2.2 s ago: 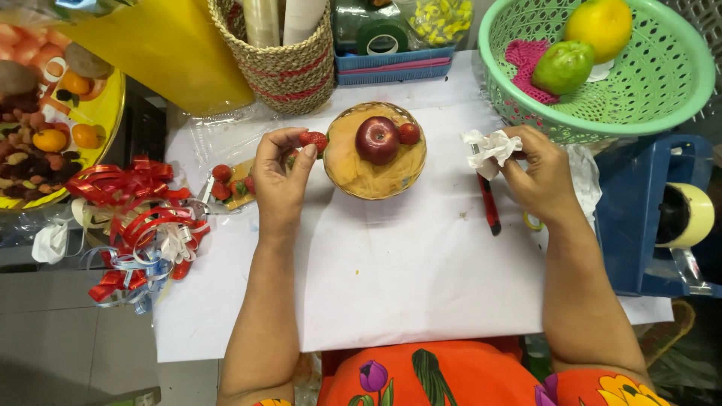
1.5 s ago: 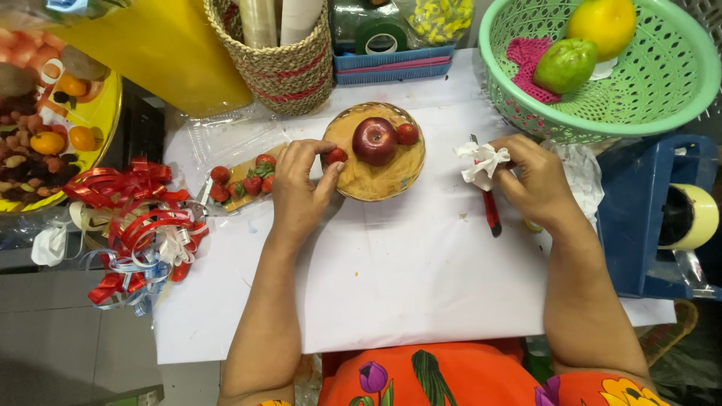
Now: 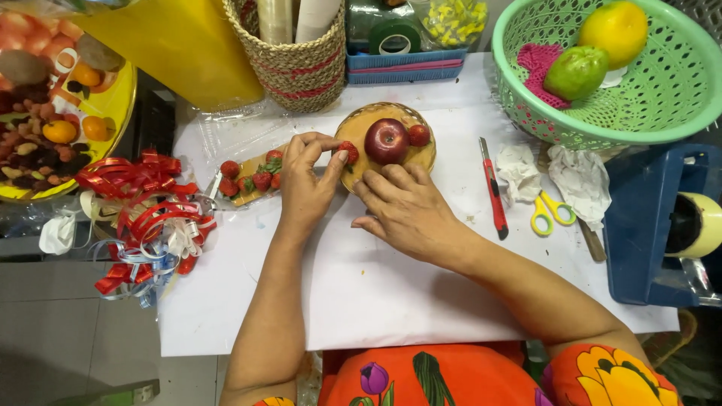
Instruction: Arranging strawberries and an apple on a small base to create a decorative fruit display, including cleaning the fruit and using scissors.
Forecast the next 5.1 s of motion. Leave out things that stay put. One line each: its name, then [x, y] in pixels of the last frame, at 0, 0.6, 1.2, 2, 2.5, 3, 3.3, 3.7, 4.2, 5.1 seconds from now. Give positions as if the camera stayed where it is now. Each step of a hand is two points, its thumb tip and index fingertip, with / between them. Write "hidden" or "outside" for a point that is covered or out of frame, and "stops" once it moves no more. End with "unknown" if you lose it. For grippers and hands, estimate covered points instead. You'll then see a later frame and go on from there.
left hand: [344, 152]/[343, 145] [348, 163]/[345, 142] [339, 170]/[331, 127] [337, 173]/[333, 124] [340, 172]/[342, 129] [340, 169]/[337, 118] [347, 168]/[341, 123] [347, 160]/[353, 134] [348, 158]/[351, 136] [357, 165]/[345, 127]
right hand: [353, 220]/[357, 185] [355, 214]/[357, 177] [351, 157]/[345, 143] [346, 153]/[351, 150] [353, 154]/[352, 144] [359, 156]/[352, 136] [416, 125]/[414, 109] [370, 181]/[373, 161] [361, 196]/[367, 172] [356, 111]/[362, 130]

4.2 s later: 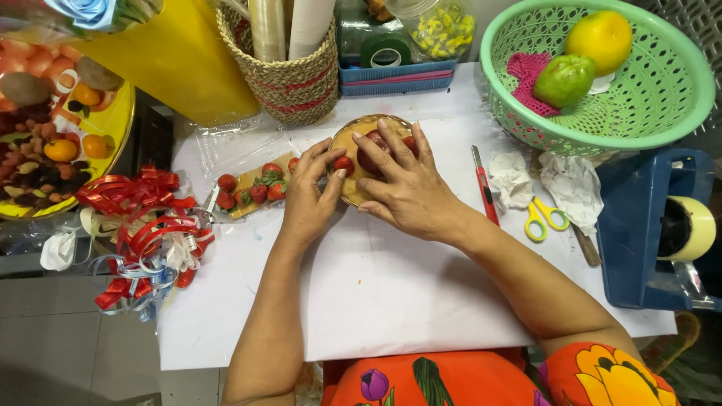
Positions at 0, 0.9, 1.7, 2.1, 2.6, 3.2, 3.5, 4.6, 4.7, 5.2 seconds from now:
left hand: [342, 169]/[344, 148] [351, 177]/[339, 139] [355, 181]/[340, 137] [351, 177]/[341, 137] [348, 173]/[350, 144] [348, 173]/[349, 145] [347, 171]/[345, 138] [354, 176]/[349, 139] [353, 174]/[348, 138] [354, 174]/[339, 128]
right hand: [355, 207]/[361, 182] [348, 124]/[355, 142] [365, 97]/[355, 108] [395, 169]/[381, 121] [389, 177]/[361, 133] [379, 180]/[358, 130] [382, 180]/[359, 130] [377, 177]/[363, 126] [376, 178]/[362, 126] [383, 181]/[367, 119]

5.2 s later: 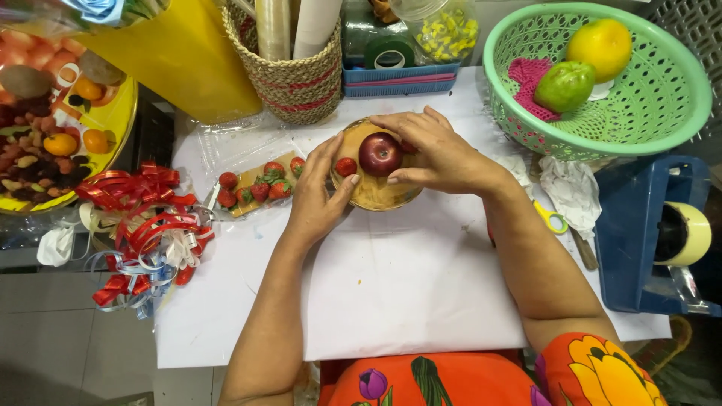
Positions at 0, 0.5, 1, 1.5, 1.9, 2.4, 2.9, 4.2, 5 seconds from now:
left hand: [356, 175]/[342, 129] [359, 176]/[348, 136] [357, 174]/[333, 125] [341, 163]/[321, 126] [367, 180]/[348, 134] [365, 177]/[354, 139] [345, 166]/[335, 133] [265, 187]/[252, 171] [277, 196]/[268, 170]
right hand: [386, 182]/[371, 120] [386, 181]/[370, 127] [409, 156]/[403, 95] [494, 164]/[494, 141] [423, 138]/[416, 117] [412, 148]/[404, 133] [414, 151]/[410, 125] [536, 170]/[535, 157] [561, 189]/[575, 188]

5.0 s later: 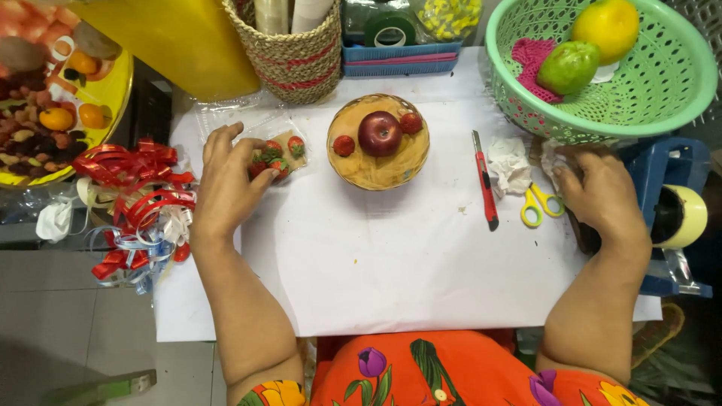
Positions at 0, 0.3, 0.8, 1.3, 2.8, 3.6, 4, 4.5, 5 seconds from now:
leafy red strawberry: [279, 170] [279, 170] [278, 170] [276, 170] [360, 174] [355, 163] [358, 166] [360, 163] [343, 159]
small crumpled white tissue: [509, 165] [509, 165] [493, 177] [495, 173] [367, 190] [382, 165] [377, 172] [382, 179] [519, 167]
left hand: [273, 172]/[264, 146] [278, 169]/[269, 146] [280, 178]/[279, 155] [286, 176]/[281, 161] [357, 184]/[359, 138] [350, 173]/[349, 133] [363, 176]/[362, 139] [363, 174]/[358, 140] [341, 171]/[342, 139]
right hand: [560, 170]/[574, 170] [562, 164]/[563, 147] [497, 175]/[493, 159] [506, 167]/[502, 159] [381, 174]/[373, 156] [391, 157]/[394, 145] [382, 167]/[388, 156] [387, 169]/[380, 153] [511, 153]/[509, 113]

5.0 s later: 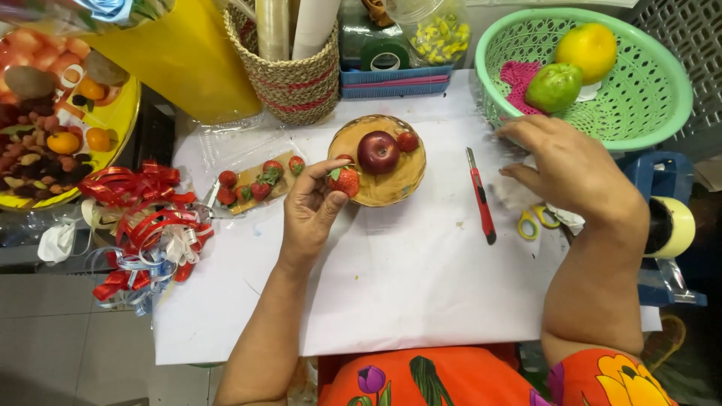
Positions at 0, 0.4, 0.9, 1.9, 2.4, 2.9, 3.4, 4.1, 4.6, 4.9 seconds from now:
leafy red strawberry: [344, 182] [369, 191] [399, 177] [388, 190] [388, 189] [389, 190] [381, 189] stops
left hand: [343, 193]/[343, 162] [372, 196]/[373, 167] [351, 185]/[353, 167] [376, 201]/[368, 206] [377, 202]/[370, 202] [380, 206]/[373, 189] [373, 196]/[370, 185] [370, 195]/[368, 183] [372, 200]/[369, 188] [373, 200]/[369, 188]
right hand: [505, 173]/[501, 135] [380, 211]/[366, 181] [404, 183]/[394, 163] [393, 194]/[388, 179] [391, 196]/[387, 178] [396, 193]/[400, 178] [385, 196]/[385, 178] [389, 196]/[389, 175] [387, 198]/[384, 179] [388, 198]/[387, 181]

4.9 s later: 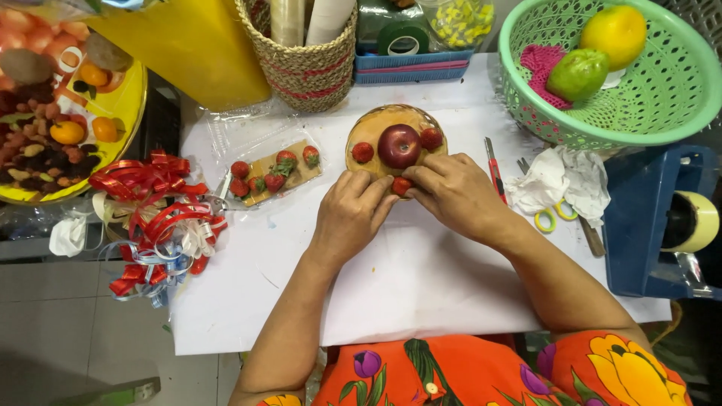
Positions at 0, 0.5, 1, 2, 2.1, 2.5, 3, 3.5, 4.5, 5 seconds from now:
left hand: [394, 194]/[390, 182] [388, 191]/[387, 183] [389, 192]/[386, 188] [390, 193]/[387, 185] [391, 193]/[387, 185] [395, 197]/[389, 183] [394, 198]/[388, 183] [394, 199]/[386, 192] [392, 195]/[384, 205] [398, 201]/[388, 190]
right hand: [407, 191]/[407, 175] [413, 186]/[397, 178] [412, 188]/[410, 172] [411, 191]/[406, 173] [407, 191]/[408, 172] [409, 193]/[409, 170] [407, 185]/[407, 169] [407, 185]/[407, 170] [409, 188]/[407, 171] [418, 184]/[420, 166]

